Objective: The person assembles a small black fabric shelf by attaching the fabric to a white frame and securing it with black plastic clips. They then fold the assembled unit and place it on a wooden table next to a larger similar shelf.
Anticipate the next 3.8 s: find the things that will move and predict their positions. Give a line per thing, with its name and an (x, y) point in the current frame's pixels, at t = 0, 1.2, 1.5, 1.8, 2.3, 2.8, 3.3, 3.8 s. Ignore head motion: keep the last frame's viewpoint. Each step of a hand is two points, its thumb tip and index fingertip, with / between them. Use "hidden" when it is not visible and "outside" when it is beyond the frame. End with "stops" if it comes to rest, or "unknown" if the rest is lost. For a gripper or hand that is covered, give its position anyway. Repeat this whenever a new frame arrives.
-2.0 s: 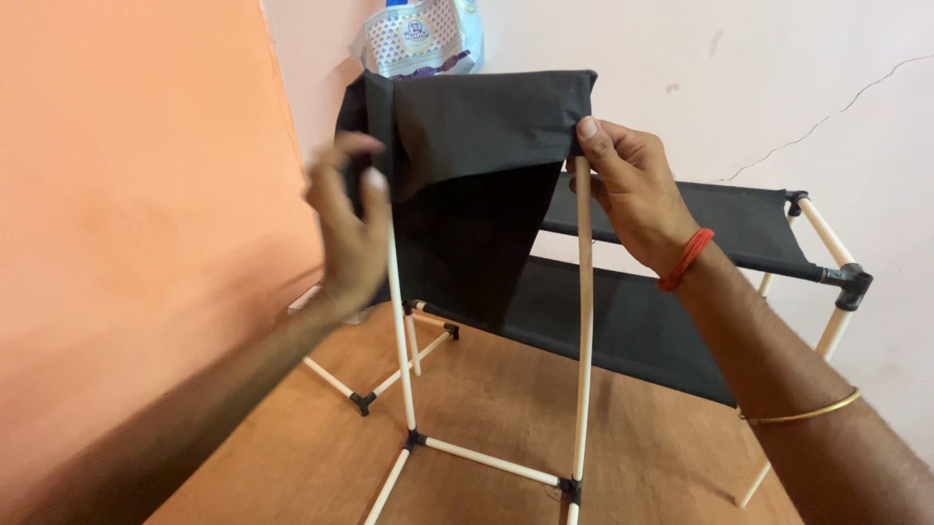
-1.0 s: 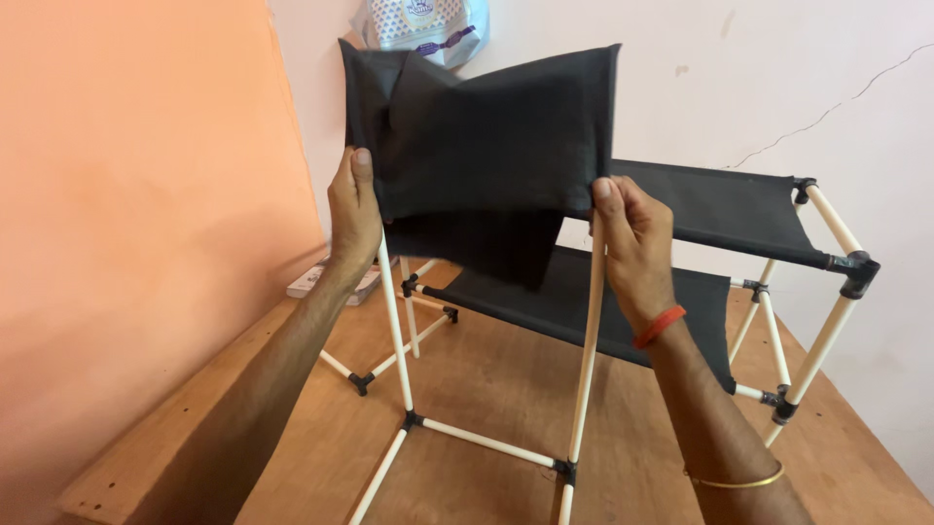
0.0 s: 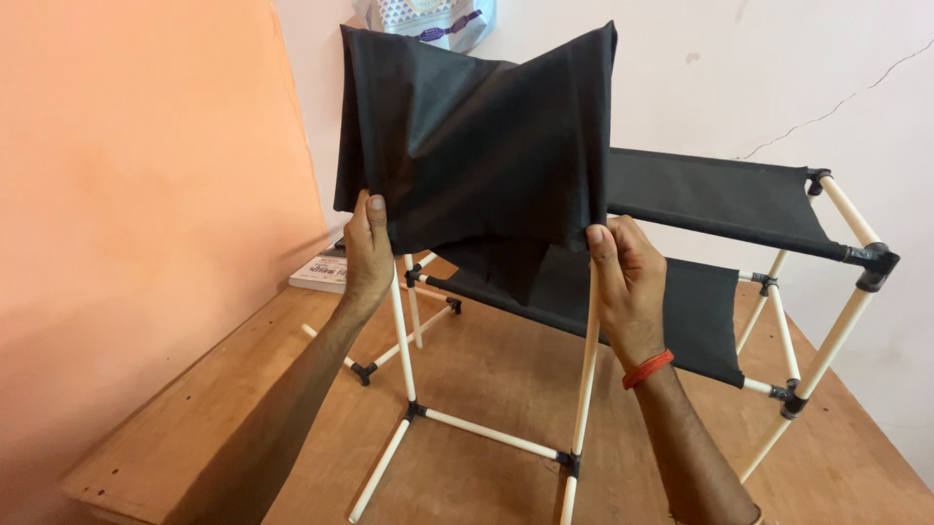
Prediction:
black fabric shelf sheet: (479, 157) (498, 182) (503, 194) (509, 191) (506, 204) (505, 202) (491, 190) (477, 213)
left hand: (375, 199)/(390, 222) (391, 241)/(397, 238) (399, 260)/(415, 261) (402, 265)/(412, 245) (403, 288)/(413, 303) (402, 290)/(415, 299) (391, 298)/(408, 297) (404, 348)/(413, 343)
right hand: (592, 227)/(583, 246) (591, 312)/(596, 327) (583, 351)/(586, 360) (582, 358)/(582, 355) (581, 375)/(583, 378) (580, 376)/(582, 380) (580, 327)/(588, 307) (572, 303)/(569, 307)

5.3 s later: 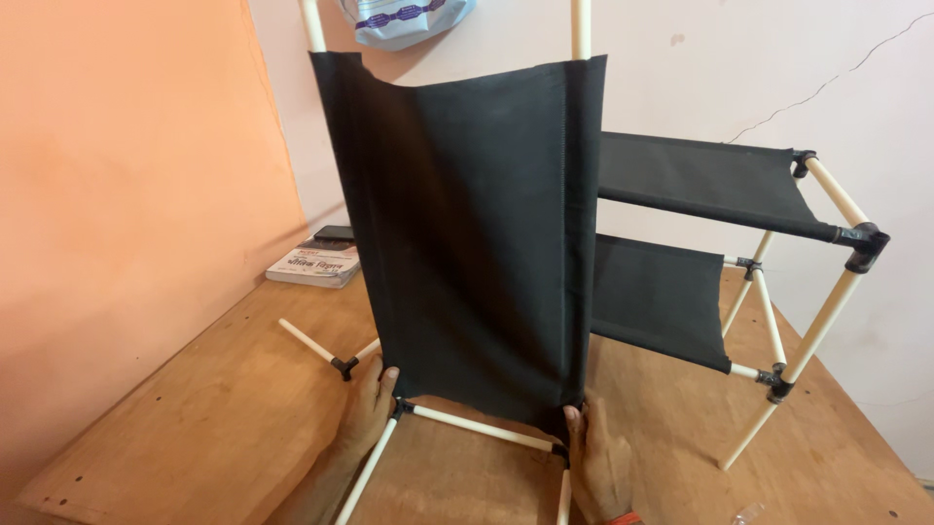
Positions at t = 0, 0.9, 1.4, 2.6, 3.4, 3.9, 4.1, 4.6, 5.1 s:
black fabric shelf sheet: (470, 241) (476, 243) (472, 228) (461, 214) (299, 214) (356, 335) (369, 346) (381, 348) (383, 356)
white pipe frame with two long rods: (482, 429) (473, 421) (474, 424) (434, 416) (153, 316) (161, 317) (181, 313) (208, 306) (214, 313)
left hand: (394, 366)/(396, 375) (388, 360)/(386, 352) (394, 365)/(392, 369) (348, 376)/(348, 363) (43, 348)/(36, 344) (135, 363)/(141, 358) (164, 369)/(166, 358) (182, 376)/(196, 352) (326, 459)/(328, 444)
right hand: (569, 410)/(578, 395) (557, 416)/(564, 415) (559, 412)/(568, 386) (549, 412)/(563, 372) (573, 407)/(590, 375) (576, 404)/(592, 373) (581, 400)/(575, 379) (561, 428)/(522, 434) (560, 429)/(524, 419)

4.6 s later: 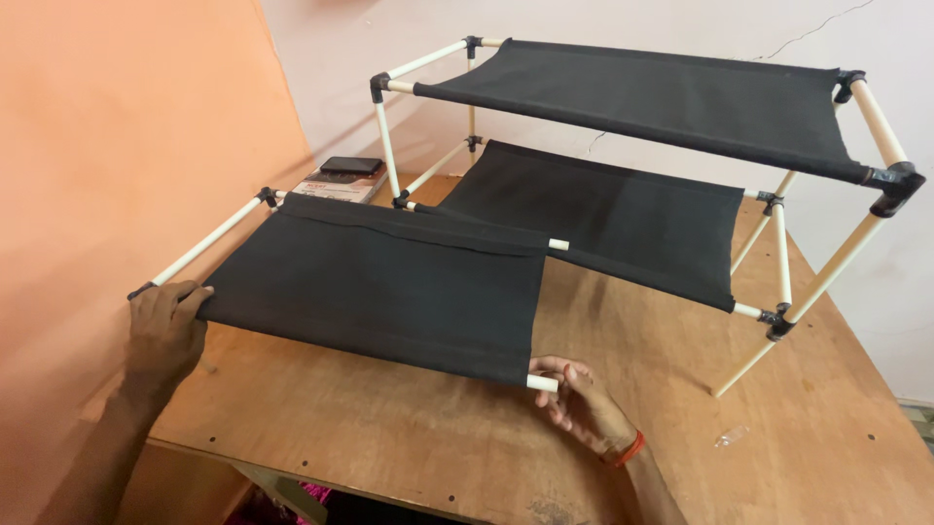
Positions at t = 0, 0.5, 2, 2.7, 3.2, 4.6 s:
U-shaped white pipe end frame: hidden hidden (385, 379) (427, 418) (417, 388) (417, 444)
left hand: (193, 311)/(203, 287) (339, 390)/(340, 376) (375, 427)/(373, 406) (268, 491)/(302, 475) (283, 360)/(307, 392) (285, 360)/(369, 376)
right hand: (570, 363)/(530, 369) (569, 365)/(532, 355) (537, 390)/(518, 386) (579, 380)/(529, 378) (560, 377)/(553, 426) (579, 423)/(569, 465)

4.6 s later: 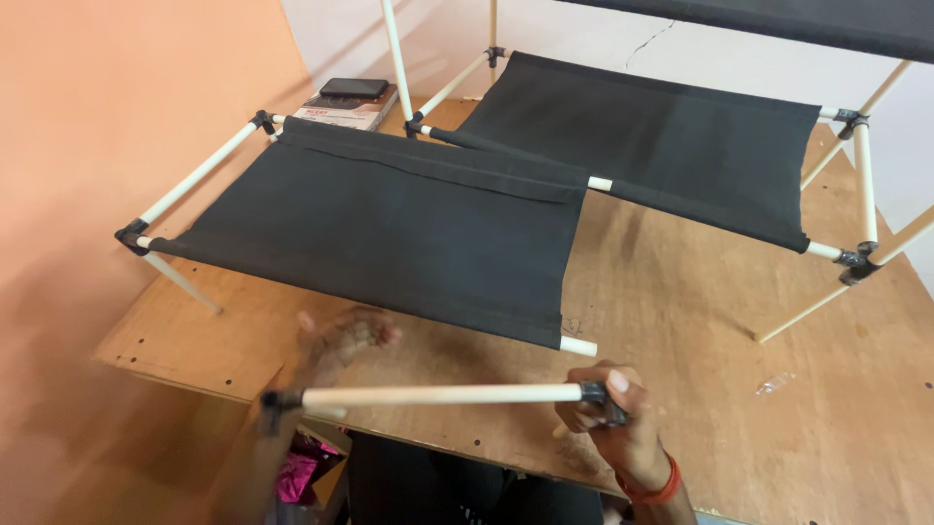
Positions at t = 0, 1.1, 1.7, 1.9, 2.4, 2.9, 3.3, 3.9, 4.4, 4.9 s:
black fabric shelf sheet: (401, 230) (304, 213) (283, 223) (288, 224) (304, 227) (322, 236) (324, 238) (321, 239) (308, 251) (300, 275)
white pipe frame with two long rods: (200, 172) (93, 195) (92, 202) (93, 204) (103, 203) (114, 206) (115, 207) (120, 202) (115, 207) (97, 244)
U-shaped white pipe end frame: (441, 394) (690, 260) (578, 264) (573, 267) (560, 273) (557, 280) (553, 280) (547, 263) (535, 262) (522, 272)
left hand: (293, 306)/(386, 323) (205, 273)/(223, 263) (156, 282)/(184, 268) (162, 281)/(195, 269) (200, 283)/(233, 268) (406, 342)/(436, 330) (484, 338)/(506, 321) (480, 369)/(498, 351) (487, 382)/(489, 360) (482, 396)/(486, 379)
right hand: (621, 374)/(605, 416) (831, 451)/(733, 465) (639, 425)/(590, 421) (630, 430)/(583, 428) (589, 414)/(548, 414) (565, 405)/(535, 407) (558, 401)/(527, 406) (535, 373)/(512, 359) (511, 366)/(500, 374) (511, 389)/(489, 376)

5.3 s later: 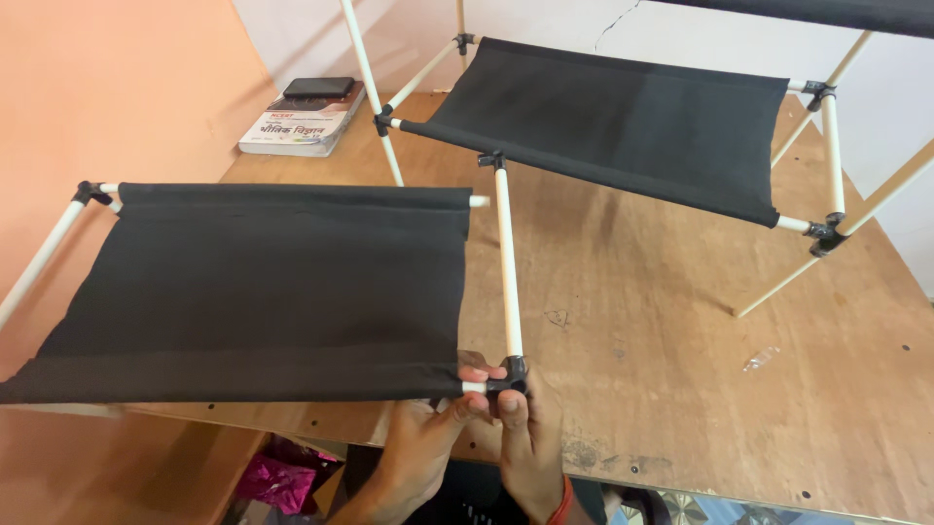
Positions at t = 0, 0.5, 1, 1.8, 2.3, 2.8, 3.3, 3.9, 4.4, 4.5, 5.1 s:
black fabric shelf sheet: (270, 292) (269, 289) (265, 283) (279, 187) (284, 192) (276, 195) (277, 188) (274, 184) (273, 180) (274, 183) (281, 186)
white pipe frame with two long rods: (39, 262) (31, 266) (33, 272) (171, 50) (251, 68) (251, 72) (263, 67) (262, 66) (263, 61) (259, 61) (265, 70)
U-shaped white pipe end frame: (508, 264) (507, 264) (507, 283) (401, 325) (327, 337) (312, 338) (307, 321) (303, 314) (299, 317) (301, 321) (308, 320)
left hand: (481, 397)/(478, 376) (479, 395)/(478, 376) (472, 407)/(472, 383) (265, 388)/(277, 397) (187, 343)/(183, 372) (158, 347)/(172, 366) (131, 318)/(169, 333) (146, 337)/(172, 348) (138, 340)/(164, 352) (137, 340)/(165, 353) (150, 343)/(174, 354)
right hand: (510, 389)/(490, 388) (540, 222)/(532, 207) (436, 190)/(458, 185) (458, 167)/(456, 197) (415, 223)/(424, 238) (417, 218)/(416, 187) (413, 205)/(398, 200) (410, 213)/(396, 198) (419, 219)/(412, 216) (419, 219)/(414, 215) (449, 190)/(420, 229)

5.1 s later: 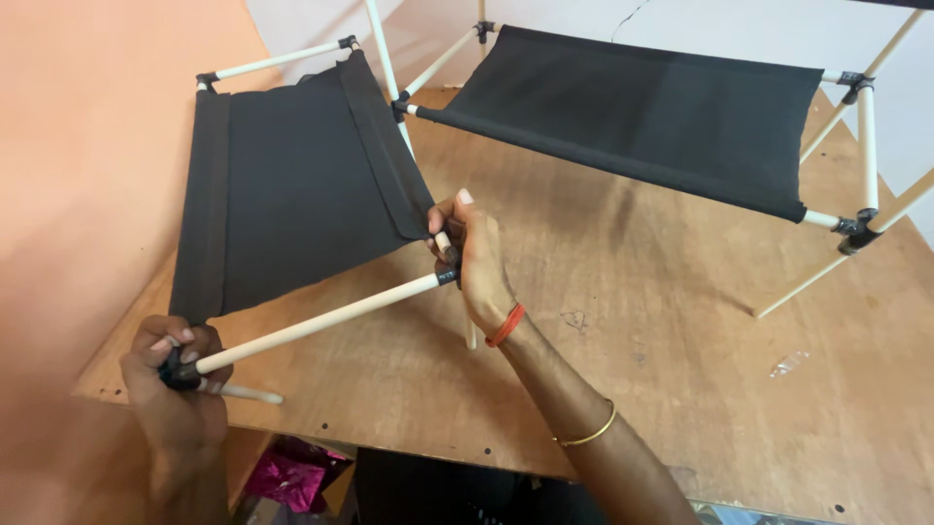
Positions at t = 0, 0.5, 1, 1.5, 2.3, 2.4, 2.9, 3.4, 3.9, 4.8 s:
left hand: (155, 342)/(180, 353) (150, 345)/(176, 352) (147, 341)/(172, 355) (141, 341)/(168, 358) (143, 338)/(158, 305) (137, 334)/(156, 301) (141, 312)/(158, 347) (145, 312)/(172, 344) (143, 319)/(160, 341) (177, 204)/(204, 207)
right hand: (467, 190)/(435, 230) (452, 199)/(437, 233) (442, 210)/(417, 229) (430, 244)/(421, 213) (427, 217)/(430, 247) (429, 215)/(432, 246) (440, 207)/(431, 246) (431, 216)/(432, 242) (428, 209)/(432, 247) (426, 231)/(436, 257)

